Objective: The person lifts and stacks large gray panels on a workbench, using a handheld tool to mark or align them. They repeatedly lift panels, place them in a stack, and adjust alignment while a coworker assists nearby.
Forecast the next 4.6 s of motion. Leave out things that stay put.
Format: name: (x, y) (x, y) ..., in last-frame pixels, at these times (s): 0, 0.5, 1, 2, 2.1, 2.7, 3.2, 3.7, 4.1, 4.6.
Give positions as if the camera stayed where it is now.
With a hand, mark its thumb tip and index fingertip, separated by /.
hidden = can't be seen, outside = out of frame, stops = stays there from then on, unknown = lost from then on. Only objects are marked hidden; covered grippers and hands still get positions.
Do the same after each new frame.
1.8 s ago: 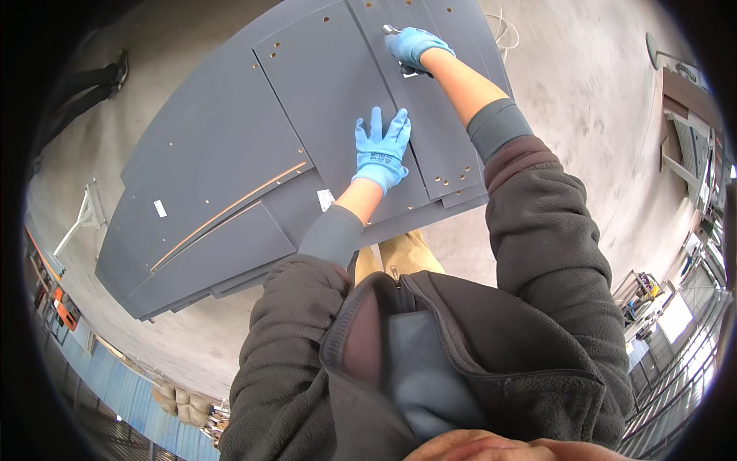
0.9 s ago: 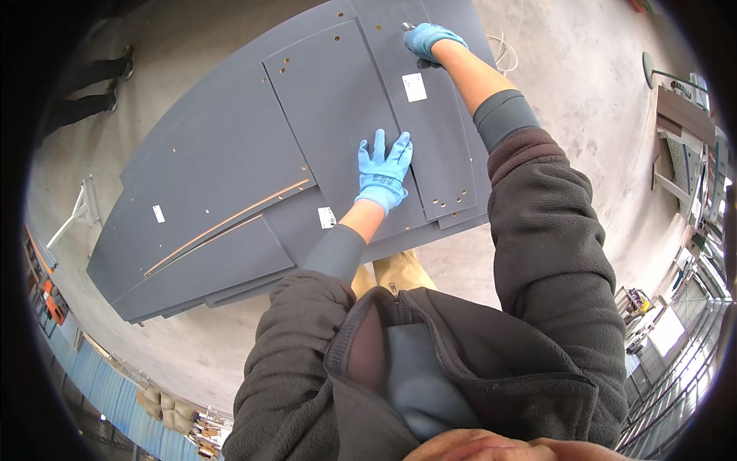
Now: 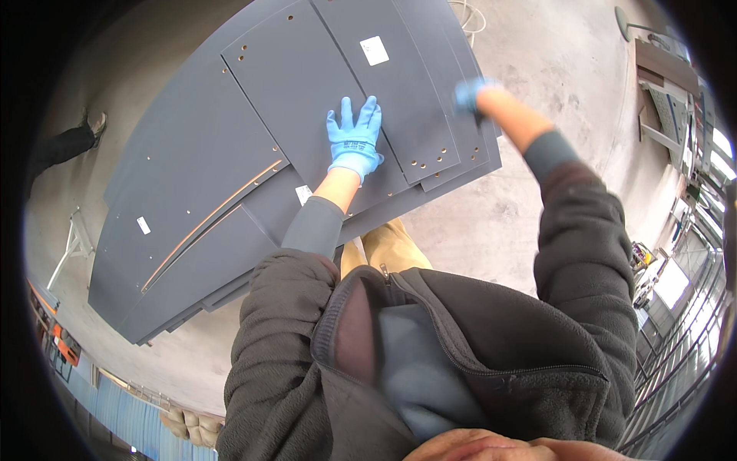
metal air blow gun with hose: (468, 99) (405, 79) (488, 132) (486, 136) (486, 161) (470, 169) (485, 149) (482, 153) (481, 158) (494, 161)
narrow gray panel with label and holes: (379, 60) (379, 60) (379, 60) (379, 60) (379, 60) (363, 86) (370, 76) (377, 71) (392, 72) (415, 68)
left hand: (378, 158)/(377, 109) (337, 131)/(331, 101) (362, 150)/(347, 107) (404, 168)/(399, 121) (408, 155)/(401, 114) (396, 16)/outside (405, 8)/outside (409, 12)/outside (405, 54)/(367, 14) (433, 78)/(396, 42)
right hand: (458, 117)/(469, 119) (395, 81)/(411, 105) (469, 136)/(476, 143) (474, 137)/(481, 144) (472, 159)/(477, 164) (460, 166)/(463, 173) (477, 148)/(477, 154) (472, 151)/(473, 159) (470, 152)/(471, 159) (479, 152)/(480, 163)

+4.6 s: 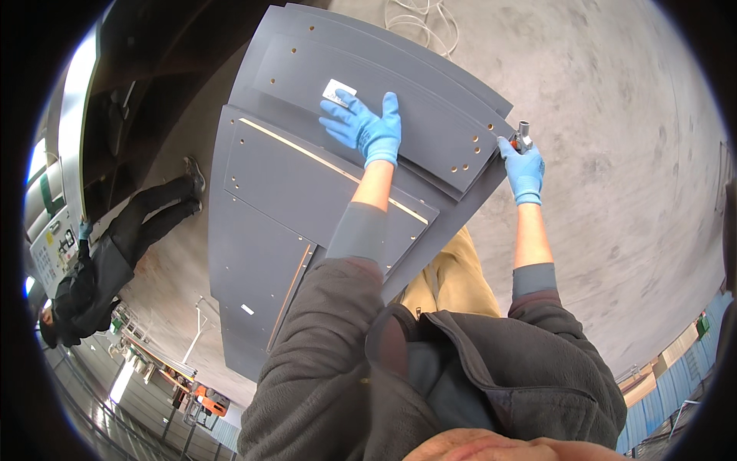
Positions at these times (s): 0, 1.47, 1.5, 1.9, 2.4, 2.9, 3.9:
metal air blow gun with hose: (522, 139) (406, 139) (389, 128) (472, 218) (452, 231) (370, 296) (446, 321)
narrow gray panel with label and holes: (364, 104) (367, 76) stops
left hand: (393, 96)/(334, 91) (459, 213)/(441, 175) (459, 212)/(441, 176) (459, 210)/(444, 170) (425, 259)/(403, 230) (386, 324)/(368, 305) (427, 345)/(424, 336)
right hand: (497, 140)/(509, 150) (413, 153)/(418, 149) (400, 147)/(405, 143) (469, 230)/(467, 218) (455, 242)/(464, 245) (378, 312)/(389, 303) (454, 331)/(456, 315)

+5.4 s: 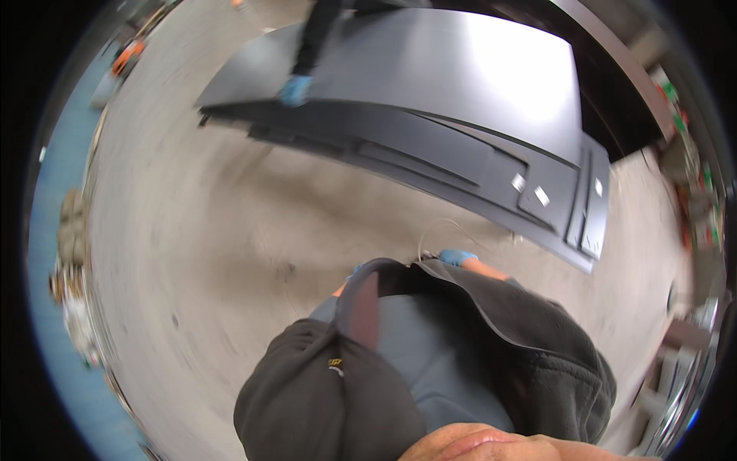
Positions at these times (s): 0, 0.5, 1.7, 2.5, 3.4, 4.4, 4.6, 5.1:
metal air blow gun with hose: (431, 255) (438, 250) (510, 217) (520, 219) (528, 243) (500, 118) (485, 108) (313, 97)
large plain gray panel: (415, 63) (415, 63) (406, 94) (440, 100) hidden (375, 156) stops
left hand: (369, 282)/(365, 281) (385, 264)/(380, 261) (388, 168)/(385, 186) (386, 170)/(385, 187) unknown
right hand: (434, 270)/(441, 267) (437, 261)/(440, 262) (500, 212)/(499, 220) (513, 221)/(514, 229) (526, 243)/(528, 252) (494, 115)/(493, 120) (478, 101)/(477, 105) (312, 96)/(315, 105)

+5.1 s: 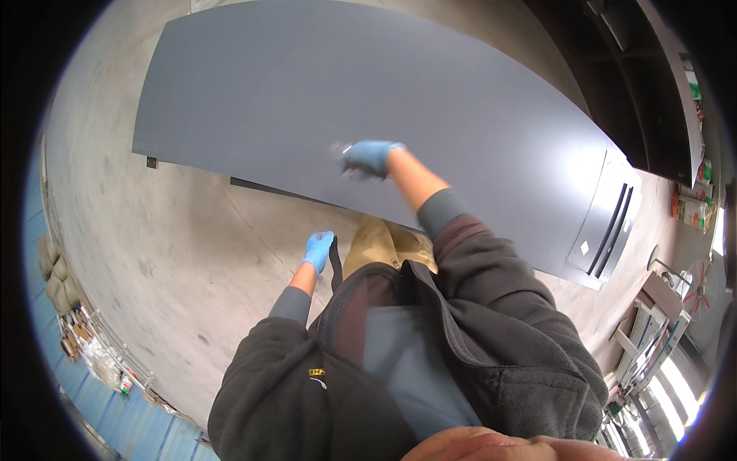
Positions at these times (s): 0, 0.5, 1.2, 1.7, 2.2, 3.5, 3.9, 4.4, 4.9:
metal air blow gun with hose: (348, 158) (455, 85) (319, 19) (180, 147) (169, 143) (192, 56) (186, 47) (178, 41) (153, 137)
left hand: (331, 231)/(330, 235) (287, 240)/(292, 246) (218, 164)/(223, 173) (223, 164)/(227, 170) (217, 157)/(198, 144) (157, 69)/(153, 75) (205, 30)/(206, 16) (163, 102)/(154, 89) (145, 156)/(135, 159)
right hand: (346, 159)/(354, 172) (441, 72)/(439, 80) (297, 24)/(301, 29) (176, 151)/(183, 152) (165, 144)/(171, 144) (187, 59)/(194, 65) (179, 51)/(187, 58) (171, 50)/(176, 57) (149, 138)/(158, 143)

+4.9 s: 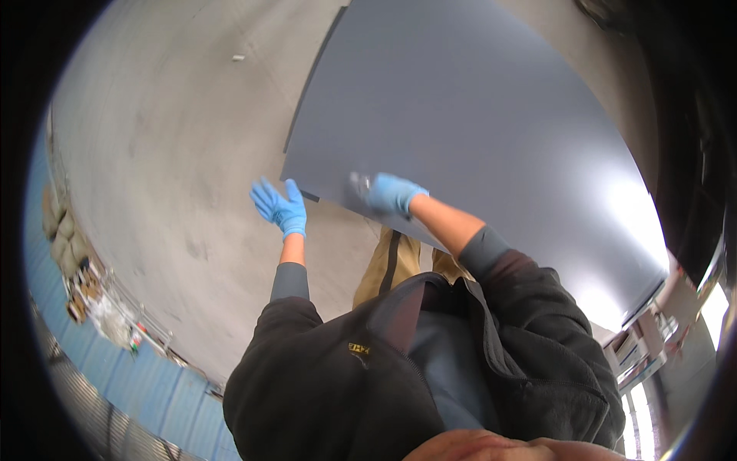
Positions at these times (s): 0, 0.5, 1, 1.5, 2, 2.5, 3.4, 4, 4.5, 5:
metal air blow gun with hose: (364, 186) (397, 234) (548, 294) (562, 310) (551, 308) (553, 312) (575, 328) (580, 329) (595, 331) (606, 328)
left hand: (293, 180)/(262, 178) (304, 110)/(270, 109) (506, 282)/(519, 273) (610, 178)/(613, 152) (517, 248)/(527, 233) (533, 330)/(542, 322) (571, 314)/(580, 317) (567, 206)/(546, 203) (597, 312)/(606, 308) (618, 305)/(630, 296)
right hand: (362, 191)/(369, 195) (398, 238)/(402, 238) (545, 290)/(539, 294) (561, 305)/(554, 307) (551, 307)/(543, 310) (552, 311)/(544, 313) (577, 327)/(566, 329) (582, 330)/(573, 330) (597, 330)/(590, 331) (605, 327)/(601, 329)

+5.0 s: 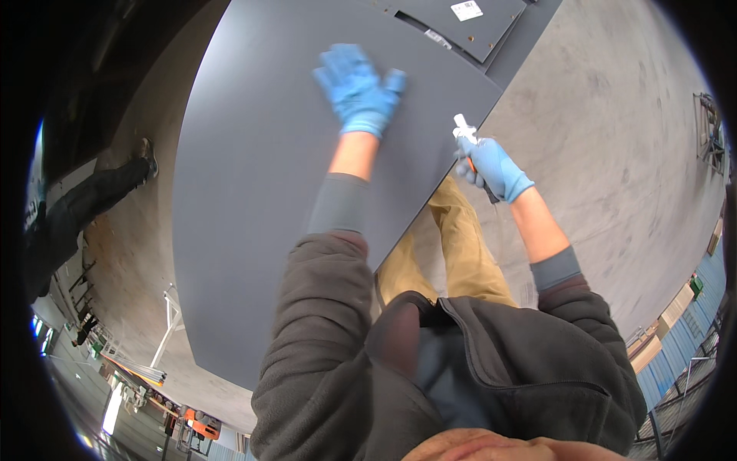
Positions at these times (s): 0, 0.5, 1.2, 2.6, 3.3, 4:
metal air blow gun with hose: (466, 138) (477, 156) (467, 150) (455, 307) (511, 284) (514, 267)
left hand: (405, 86)/(366, 57) (329, 16)/outside (266, 69)/(230, 71) (393, 404)/(387, 366) (452, 332)/(464, 321) (453, 327)/(458, 325)
right hand: (453, 155)/(455, 172) (471, 160)/(468, 174) (465, 159)/(466, 171) (455, 326)/(467, 312) (518, 294)/(525, 278) (518, 278)/(522, 266)

